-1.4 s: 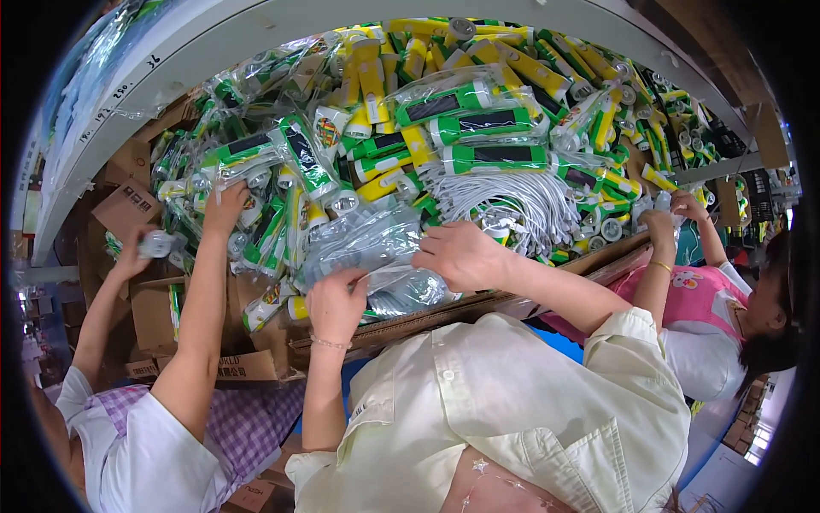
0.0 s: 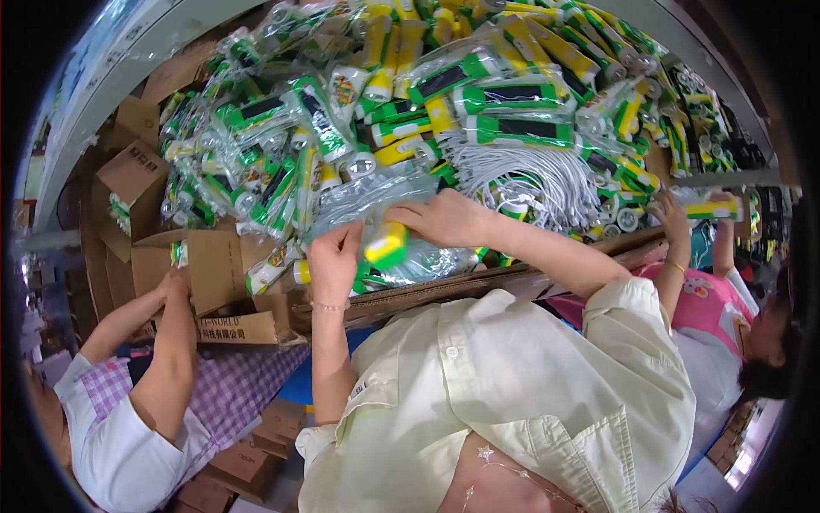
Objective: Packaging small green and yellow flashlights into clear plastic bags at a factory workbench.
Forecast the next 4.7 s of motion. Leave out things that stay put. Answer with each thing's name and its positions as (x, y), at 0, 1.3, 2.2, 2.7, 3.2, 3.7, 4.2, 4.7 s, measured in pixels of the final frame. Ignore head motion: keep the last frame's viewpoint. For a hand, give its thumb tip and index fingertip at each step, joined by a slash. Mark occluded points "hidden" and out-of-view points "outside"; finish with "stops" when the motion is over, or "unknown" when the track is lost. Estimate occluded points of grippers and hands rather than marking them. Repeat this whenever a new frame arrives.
green and yellow flashlight: (386, 244) (405, 216) (379, 215) (345, 202) (310, 190) (275, 178) hidden hidden
clear plastic bag: (378, 228) (396, 210) (373, 210) (367, 219) (366, 223) (265, 177) hidden hidden
bagged green and yellow flashlight: (448, 77) (448, 77) (448, 77) (448, 77) (448, 77) (448, 77) (451, 71) (381, 94)
bagged green and yellow flashlight: (509, 96) (509, 96) (509, 96) (509, 96) (509, 96) (509, 96) (485, 105) (466, 80)
left hand: (353, 229)/(350, 227) (348, 229)/(350, 227) (348, 213)/(350, 215) (357, 230)/(361, 220) (346, 218)/(344, 217) (194, 165)/(197, 165) (397, 94)/(396, 58) (377, 121)/(374, 96)
right hand: (416, 233)/(390, 214) (506, 259)/(505, 253) (415, 200)/(414, 200) (355, 221)/(358, 207) (363, 210)/(372, 201) (472, 155)/(470, 104) (530, 147)/(508, 94) (469, 132)/(485, 85)

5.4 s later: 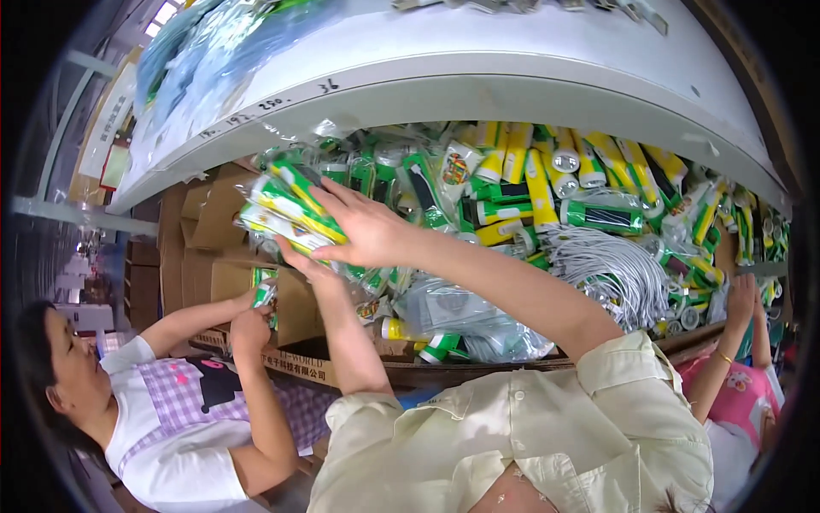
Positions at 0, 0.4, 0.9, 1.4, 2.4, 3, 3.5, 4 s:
bagged green and yellow flashlight: (602, 215) (602, 215) (602, 215) (602, 215) (623, 204) (618, 195) (352, 211) hidden
bagged green and yellow flashlight: (698, 214) (698, 214) (702, 200) (624, 159) (309, 210) hidden hidden hidden
left hand: (272, 233)/(282, 208) (266, 190)/(256, 200) (677, 235)/(667, 185) (590, 127)/(570, 109) (315, 230)/(326, 230) (358, 200)/(344, 187) (305, 205)/(329, 191) (344, 237)/(341, 226)
right hand: (324, 255)/(324, 186) (513, 258)/(521, 219) (674, 265)/(684, 247) (670, 262)/(675, 231) (611, 215)/(635, 204) (616, 200)/(624, 195) (337, 222)/(344, 215) (451, 232)/(451, 224)

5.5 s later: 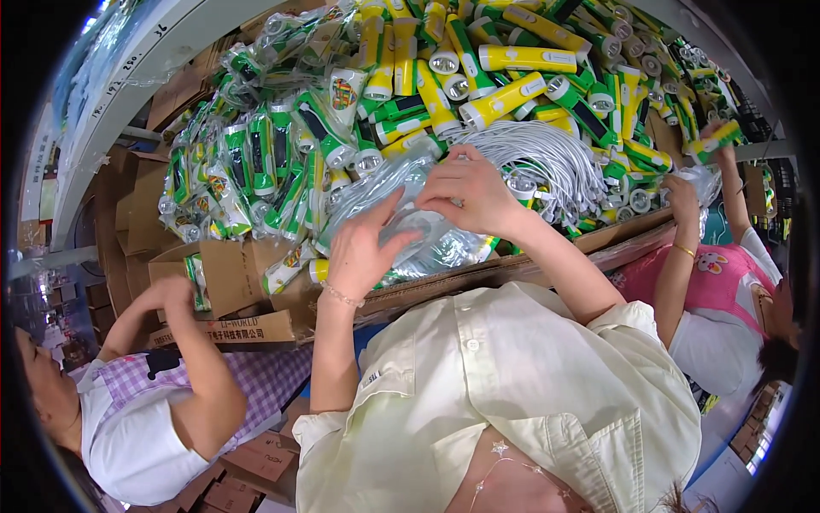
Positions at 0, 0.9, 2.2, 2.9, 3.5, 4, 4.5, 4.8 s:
green and yellow flashlight: (504, 100) (504, 100) (432, 186) (443, 211) (415, 200) (400, 206) (399, 201) (399, 210)
clear plastic bag: (404, 205) (424, 221) (394, 217) (424, 204) (403, 197) (395, 210) (391, 197) (389, 209)
white USB cable: hidden hidden hidden hidden (505, 141) (306, 204) (386, 183) hidden
left hand: (414, 232)/(401, 196) (404, 237)/(395, 232) (376, 206)/(378, 225) (383, 213)/(380, 204) (363, 211)/(366, 212) (367, 207)/(370, 210) (367, 217)/(366, 211) (370, 230)/(369, 219)
right hand: (428, 207)/(427, 205) (474, 228)/(460, 227) (444, 208)/(419, 170) (447, 219)/(432, 198) (518, 145)/(522, 145) (358, 169)/(351, 162) (429, 181)/(428, 178) (411, 185)/(411, 185)

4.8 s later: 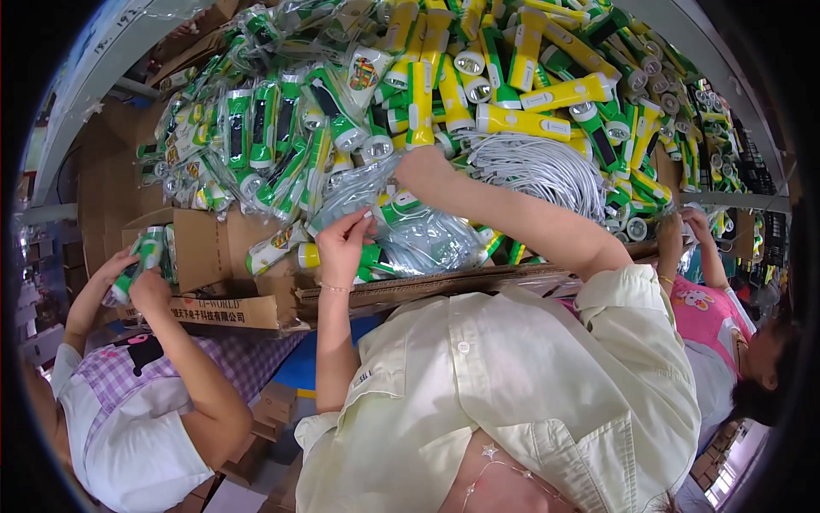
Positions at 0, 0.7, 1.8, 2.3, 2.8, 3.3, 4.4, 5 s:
green and yellow flashlight: (402, 204) (402, 203) (218, 155) hidden hidden hidden hidden hidden
clear plastic bag: (391, 201) (392, 201) (212, 153) hidden hidden hidden hidden hidden
clear plastic bag: hidden hidden hidden (368, 202) (379, 203) (438, 213) (391, 201) (404, 203)
left hand: (368, 221)/(368, 209) (366, 222)/(367, 214) (146, 157)/(145, 161) (326, 172)/(321, 149) (378, 219)/(368, 196) (438, 214)/(434, 195) (336, 208)/(335, 211) (366, 197)/(357, 199)
right hand: (416, 180)/(415, 180) (421, 183)/(412, 180) (386, 169)/(388, 161) (386, 191)/(380, 184) (393, 199)/(394, 199) (450, 204)/(448, 200) (481, 178)/(484, 157) (449, 140)/(450, 101)

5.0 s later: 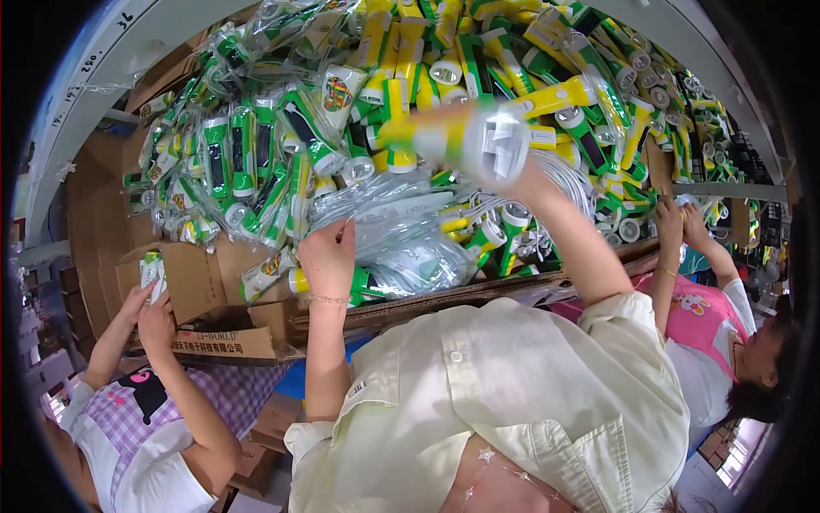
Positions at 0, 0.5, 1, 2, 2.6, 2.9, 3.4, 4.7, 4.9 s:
green and yellow flashlight: (455, 141) (402, 218) (411, 224) (400, 226) (418, 219) (352, 218) (155, 148) hidden hidden
clear plastic bag: (391, 224) (389, 215) (399, 218) (391, 220) (393, 224) (346, 224) (151, 149) hidden hidden
white USB cable: hidden hidden (487, 153) (407, 203) hidden hidden hidden hidden hidden
clear plastic bag: hidden hidden hidden hidden hidden hidden (358, 224) (407, 242) (406, 251)
left hand: (352, 221)/(344, 223) (351, 231)/(345, 229) (355, 228)/(350, 228) (360, 222)/(355, 223) (351, 236)/(353, 233) (268, 226)/(269, 228) (122, 155)/(117, 159) (416, 241)/(409, 219) (420, 248)/(411, 246)
right hand: (432, 164)/(431, 120) (418, 220)/(410, 199) (510, 155)/(510, 151) (447, 207)/(446, 205) (358, 234)/(361, 226) (405, 179)/(409, 173) (376, 205)/(376, 195) (428, 227)/(425, 224) (430, 243)/(429, 242)

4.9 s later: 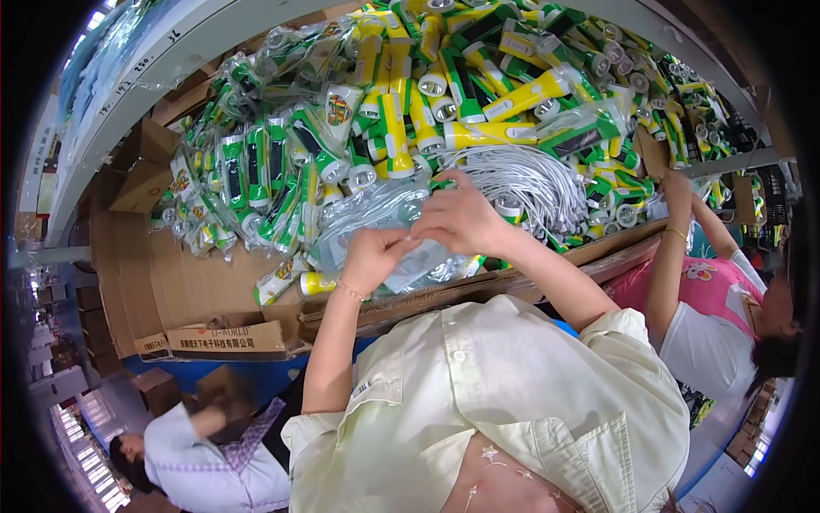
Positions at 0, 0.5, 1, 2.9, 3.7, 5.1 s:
green and yellow flashlight: hidden hidden hidden (409, 231) (405, 230) (390, 223)
clear plastic bag: (404, 244) (409, 250) (394, 238) (397, 226) (393, 230) (376, 222)
white USB cable: hidden hidden hidden (507, 157) (347, 207) (373, 204)
left hand: (416, 241)/(409, 241) (382, 264)/(374, 263) (341, 248)/(336, 247) (352, 232)/(350, 230) (354, 225)/(351, 238) (356, 237)/(358, 232)
right hand: (424, 234)/(422, 232) (467, 243)/(455, 244) (457, 235)/(452, 229) (531, 157)/(537, 152) (366, 176)/(362, 172) (393, 207)/(391, 198)

